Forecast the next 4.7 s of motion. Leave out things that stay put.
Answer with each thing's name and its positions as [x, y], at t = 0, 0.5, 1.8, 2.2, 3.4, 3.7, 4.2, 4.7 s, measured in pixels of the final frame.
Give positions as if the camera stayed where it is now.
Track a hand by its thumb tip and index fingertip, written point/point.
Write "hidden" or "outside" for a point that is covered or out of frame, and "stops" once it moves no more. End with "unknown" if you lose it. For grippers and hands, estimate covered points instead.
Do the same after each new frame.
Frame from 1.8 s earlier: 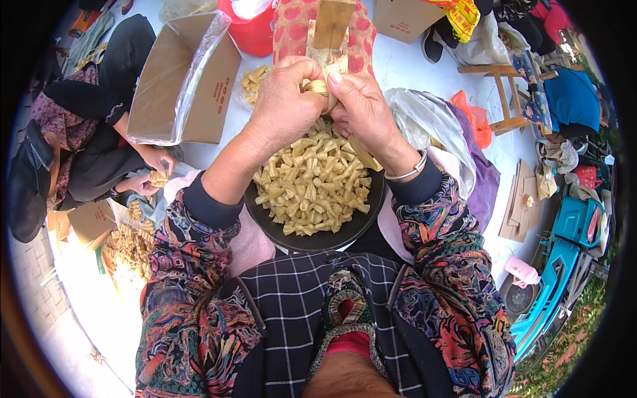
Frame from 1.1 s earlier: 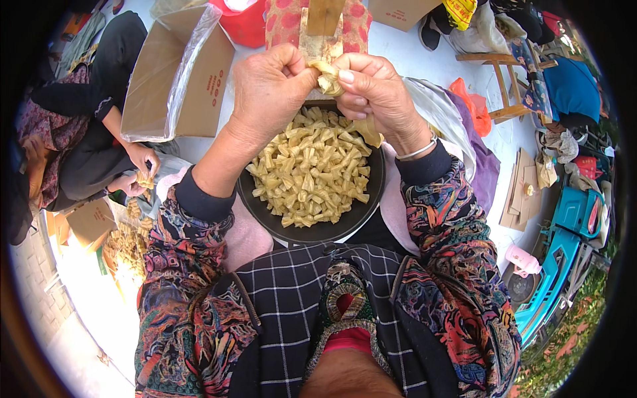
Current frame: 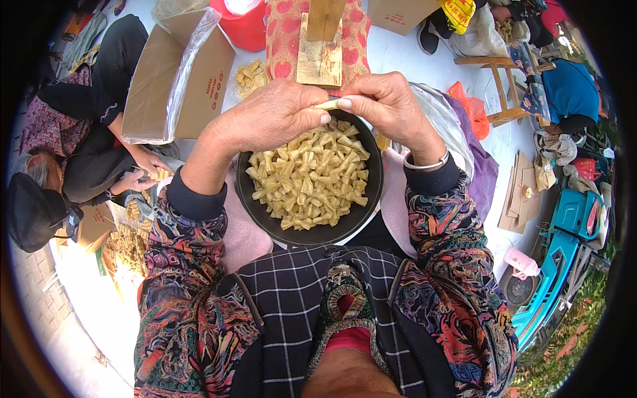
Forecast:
long yellow tofu skin strip: [330, 103] [321, 26] [333, 82] [332, 84] [334, 96] [335, 102] [322, 49] [370, 120]
left hand: [328, 123]/[309, 117] [310, 32]/[303, 24] [321, 78]/[323, 72] [313, 77]/[315, 79] [341, 92]/[326, 79] [326, 114]/[309, 108] [308, 57]/[302, 48] [324, 133]/[326, 129]
right hand: [339, 105]/[344, 107] [340, 27]/[340, 30] [330, 71]/[329, 81] [333, 88]/[338, 95] [350, 90]/[359, 101] [353, 97]/[361, 106] [341, 50]/[344, 53] [355, 47]/[356, 51]

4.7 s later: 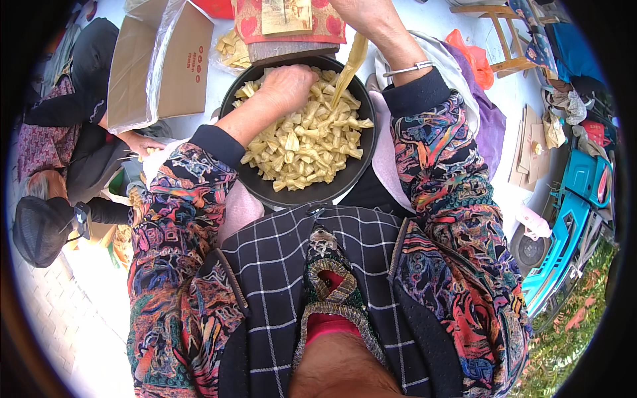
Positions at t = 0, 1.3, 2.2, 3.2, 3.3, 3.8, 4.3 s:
long yellow tofu skin strip: [351, 66] [316, 144] [324, 59] [316, 126] [335, 104] [313, 88] [271, 14]
left hand: [308, 86]/[310, 82] [300, 123]/[271, 107] [295, 118]/[284, 111] [294, 106]/[252, 93] [288, 83]/[261, 67] [271, 17]/[303, 29] outside
right hand: outside [315, 101]/[299, 109] [321, 74]/[335, 74] [287, 80]/[302, 103] [308, 26]/[304, 63] [273, 39]/[272, 52] [281, 17]/[271, 31]

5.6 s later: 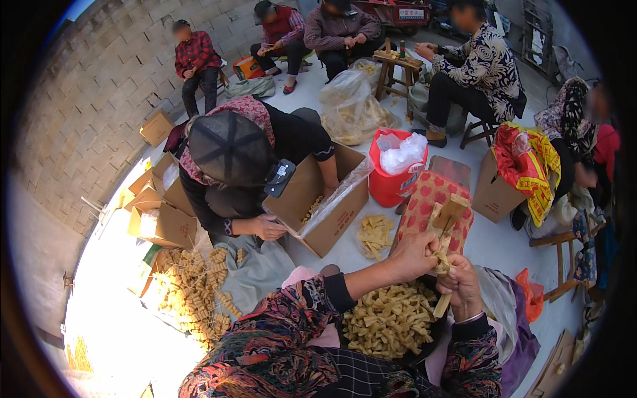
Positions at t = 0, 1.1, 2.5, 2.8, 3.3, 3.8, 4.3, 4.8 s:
long yellow tofu skin strip: [442, 265] [433, 264] [436, 265] [423, 265] [434, 256] [430, 262] stops
left hand: [433, 256]/[429, 253] [429, 270]/[427, 254] [428, 237]/[447, 240] [421, 212]/[422, 228] [431, 257]/[435, 245] [422, 263]/[426, 260] [422, 260]/[420, 262] [430, 272]/[417, 269]
right hand: [450, 267]/[445, 263] [441, 267]/[442, 271] [439, 264]/[429, 278] [426, 268]/[413, 280] [438, 262]/[424, 261] [433, 262]/[428, 272] [430, 269]/[430, 268] [439, 261]/[430, 272]

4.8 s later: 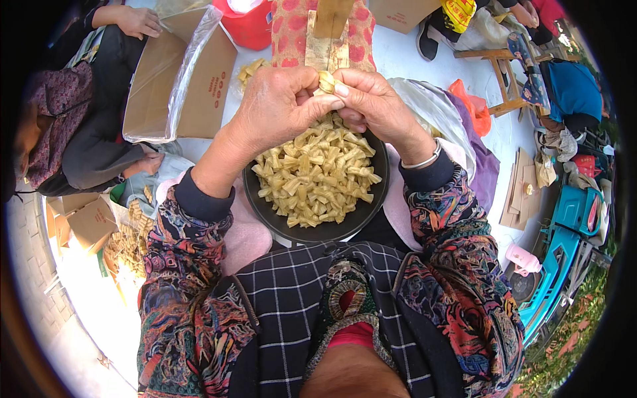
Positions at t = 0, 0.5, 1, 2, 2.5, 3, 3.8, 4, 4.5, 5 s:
long yellow tofu skin strip: [326, 82] [333, 81] [337, 100] [324, 31] [318, 46] [316, 218] [346, 241] hidden hidden hidden
left hand: [334, 98]/[311, 99] [299, 73]/[284, 99] [326, 110]/[313, 104] [315, 35]/[307, 32] [302, 48]/[319, 44] [311, 231]/[312, 206] [345, 244]/[327, 248] [348, 233]/[329, 243] [341, 181]/[343, 188] [345, 191]/[346, 197]
right hand: [340, 78]/[333, 98] [370, 82]/[365, 89] [353, 96]/[353, 99] [343, 33]/[342, 37] [362, 48]/[347, 67] [316, 212]/[316, 206] [344, 252]/[354, 244] [357, 248]/[362, 245] [436, 152]/[434, 151] [419, 154]/[419, 153]

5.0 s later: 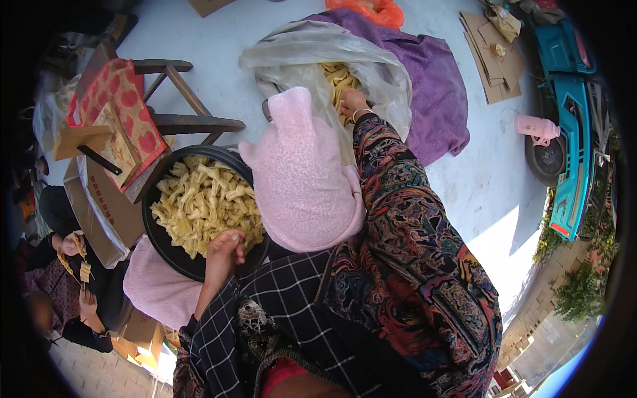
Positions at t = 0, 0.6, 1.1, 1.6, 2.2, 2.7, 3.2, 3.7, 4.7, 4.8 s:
long yellow tofu skin strip: [341, 90] [368, 19] [200, 81] [74, 216] [188, 218] [121, 178] [85, 282] [94, 261] [122, 218] [123, 223]
left hand: [235, 234]/[243, 235] [237, 227]/[245, 229] [221, 200]/[177, 112] [89, 211]/[88, 208] [178, 226]/[172, 232] [227, 236]/[229, 233] [65, 296]/[51, 253] [74, 276]/[71, 237] [114, 217]/[112, 214] [111, 221]/[110, 220]
right hand: [339, 93]/[339, 93] outside unknown

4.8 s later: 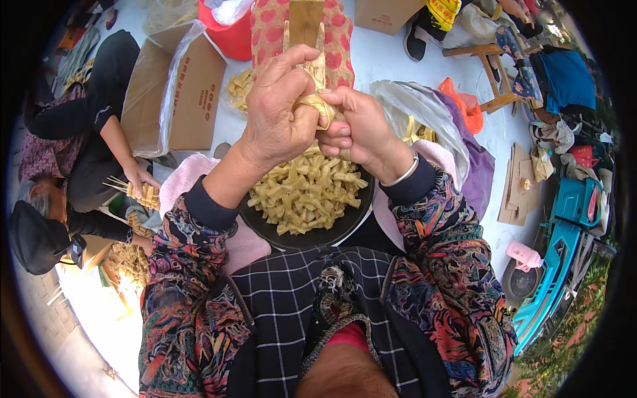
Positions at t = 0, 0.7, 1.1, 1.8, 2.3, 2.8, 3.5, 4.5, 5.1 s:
long yellow tofu skin strip: [317, 104] [321, 97] [316, 93] [313, 87] [326, 61] [265, 95] [303, 74] [308, 91] [315, 97]
left hand: [304, 90]/[307, 88] [311, 95]/[299, 96] [294, 86]/[277, 113] [303, 90]/[291, 88] [287, 86]/[276, 86] [189, 34]/[213, 44] [298, 90]/[308, 88] [305, 103]/[292, 96] [271, 91]/[262, 115]
right hand: [320, 96]/[326, 114] [337, 95]/[320, 96] [342, 89]/[331, 92] [329, 79]/[338, 86] [325, 53]/[334, 61] [286, 93]/[276, 116] [301, 85]/[306, 97] [317, 87]/[308, 95] [348, 93]/[344, 97]

